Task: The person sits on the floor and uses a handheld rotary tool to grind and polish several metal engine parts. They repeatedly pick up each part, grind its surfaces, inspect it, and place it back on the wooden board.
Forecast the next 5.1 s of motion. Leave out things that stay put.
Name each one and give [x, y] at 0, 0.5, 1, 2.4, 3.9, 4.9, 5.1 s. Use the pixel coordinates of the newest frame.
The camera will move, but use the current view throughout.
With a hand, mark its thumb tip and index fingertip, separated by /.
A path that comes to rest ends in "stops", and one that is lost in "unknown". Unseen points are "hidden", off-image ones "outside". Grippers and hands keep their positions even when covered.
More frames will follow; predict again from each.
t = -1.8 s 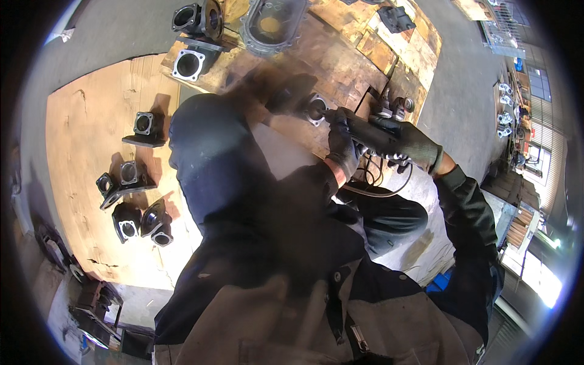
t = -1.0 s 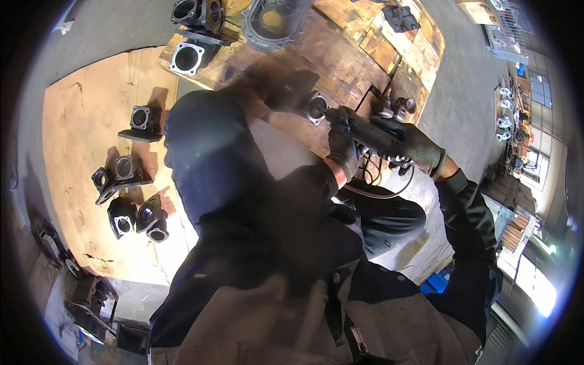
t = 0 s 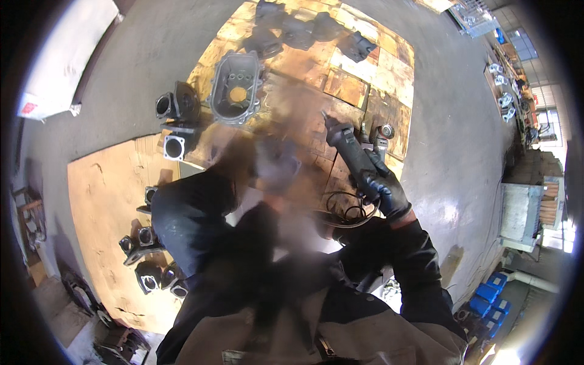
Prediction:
black straight die grinder: [354, 157] [375, 145] [360, 163] [330, 182] [324, 173] stops
dark flanged metal casting: [281, 160] [269, 169] [266, 164] [273, 164] stops
left hand: [290, 146]/[277, 139] [288, 147]/[285, 147] [271, 161]/[273, 155] [303, 172]/[320, 169] [296, 166]/[315, 159] stops
right hand: [369, 178]/[364, 153] [389, 172]/[389, 143] [376, 188]/[375, 157] [323, 202]/[316, 176] [327, 191]/[297, 166] [328, 191]/[309, 162] [330, 187]/[304, 163]

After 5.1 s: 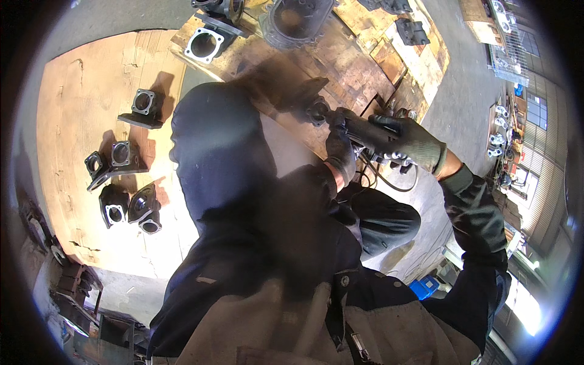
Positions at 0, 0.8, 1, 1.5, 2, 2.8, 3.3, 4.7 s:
black straight die grinder: [367, 132] [369, 138] [366, 118] [340, 97] [411, 132] stops
dark flanged metal casting: [305, 102] [305, 102] [312, 103] [285, 107] [377, 105] [455, 160] [458, 168] [416, 135]
left hand: [338, 115]/[353, 115] [364, 134]/[358, 120] [334, 98]/[321, 86] [297, 96]/[294, 94] [349, 126]/[354, 107] [410, 169]/[443, 170] [412, 170]/[448, 177] [381, 149]/[388, 150]
right hand: [380, 151]/[364, 118] [375, 168]/[383, 140] [362, 133]/[378, 118] [332, 118]/[350, 105] [408, 131]/[408, 95] [452, 200]/[487, 142] [447, 205]/[489, 152] [399, 150]/[442, 134]

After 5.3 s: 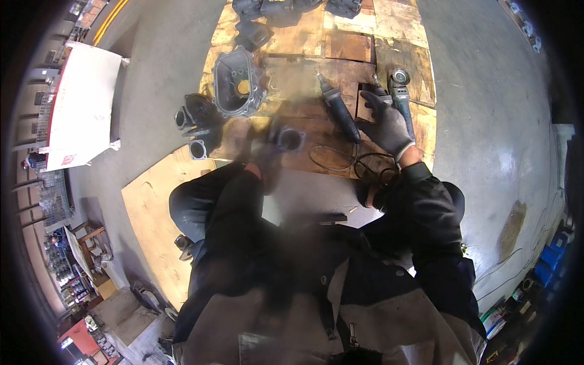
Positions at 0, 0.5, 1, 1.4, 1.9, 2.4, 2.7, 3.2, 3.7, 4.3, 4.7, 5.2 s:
black straight die grinder: [339, 109] [334, 103] [320, 184] [313, 181] [299, 164] [301, 154] [300, 154] [295, 154] [296, 155] stops
left hand: [274, 138]/[276, 135] [283, 138]/[275, 127] [338, 147]/[333, 137] [316, 143]/[330, 138] [298, 135]/[312, 135] [296, 130]/[314, 131] [298, 128]/[315, 131] [295, 132]/[314, 129] [298, 131]/[313, 131] [297, 130]/[311, 129] [297, 133]/[320, 127] [308, 132]/[324, 125]
right hand: [359, 118]/[365, 91] [338, 122]/[347, 116] [353, 191]/[341, 159] [354, 184]/[346, 151] [314, 161]/[322, 152] [324, 161]/[317, 138] [326, 163]/[321, 136] [323, 159]/[317, 134] [322, 156]/[315, 133] [316, 155]/[316, 136] [336, 156]/[321, 131] [340, 157]/[325, 132]

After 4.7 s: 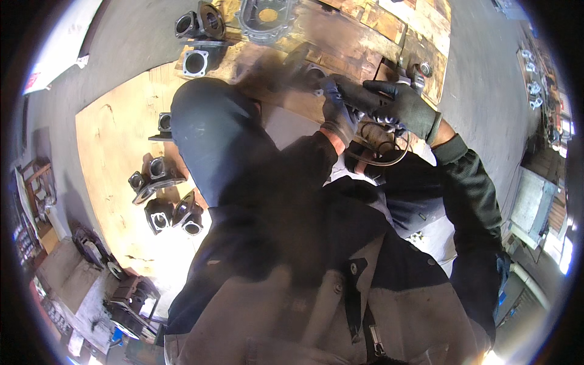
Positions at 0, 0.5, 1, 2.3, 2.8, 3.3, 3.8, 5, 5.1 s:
black straight die grinder: [358, 96] [366, 97] [366, 93] [369, 93] [366, 93] [363, 97] [369, 112] [370, 62] [370, 62]
dark flanged metal casting: [304, 73] [304, 73] [304, 73] [304, 73] [304, 73] [304, 73] [304, 73] [317, 63] [327, 56]
left hand: [325, 78]/[347, 80] [335, 80]/[351, 80] [333, 78]/[352, 77] [334, 79]/[353, 78] [331, 80]/[352, 78] [335, 80]/[350, 80] [375, 105]/[356, 85] [296, 46]/[307, 41] [292, 27]/[324, 22]
right hand: [375, 112]/[363, 83] [383, 114]/[368, 86] [378, 106]/[365, 79] [379, 105]/[368, 81] [378, 107]/[366, 84] [381, 112]/[366, 83] [370, 136]/[369, 122] [360, 74]/[355, 67] [365, 75]/[352, 66]

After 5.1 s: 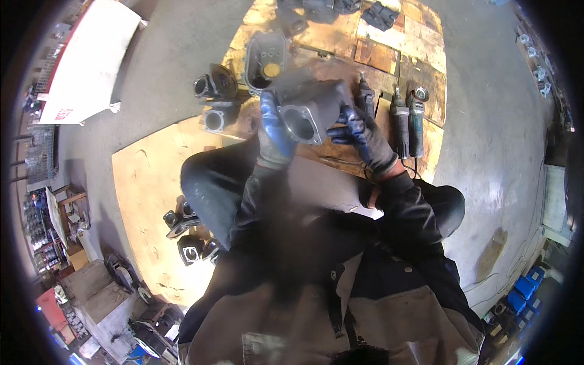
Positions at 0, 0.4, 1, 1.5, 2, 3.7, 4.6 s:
dark flanged metal casting: [310, 109] [271, 138] [274, 246] [245, 317] [153, 241] hidden [213, 79]
left hand: [272, 94]/[299, 82] [203, 133]/[238, 95] [202, 319]/[127, 234] [190, 248]/[159, 179] [212, 231]/[193, 208] [238, 109]/[235, 91] [254, 76]/[260, 85]
right hand: [349, 118]/[340, 111] [330, 138]/[328, 102] [381, 160]/[285, 117] [438, 216]/[335, 76] [195, 226]/[150, 171] [269, 92]/[268, 82] [293, 24]/[292, 24]

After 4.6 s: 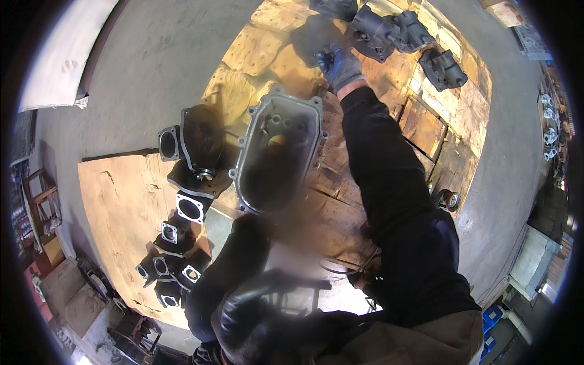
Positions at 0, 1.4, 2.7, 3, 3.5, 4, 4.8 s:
dark flanged metal casting: [316, 41] [332, 201] [337, 226] [334, 230] [334, 223] [401, 257] [332, 219]
gray oval gearbox housing: [277, 152] [277, 152] [277, 152] [277, 152] [272, 136] [321, 200] [345, 254]
left hand: [276, 322]/[276, 276] [213, 297]/[216, 266] [237, 305]/[238, 274] [233, 263]/[221, 237] [252, 167]/[253, 160] [318, 236]/[314, 224] [324, 250]/[322, 239]
right hand: [328, 44]/[325, 43] [347, 212]/[343, 214] [324, 242]/[322, 232] [337, 228]/[348, 207] [330, 228]/[336, 198] [388, 255]/[398, 230] [341, 214]/[345, 195]

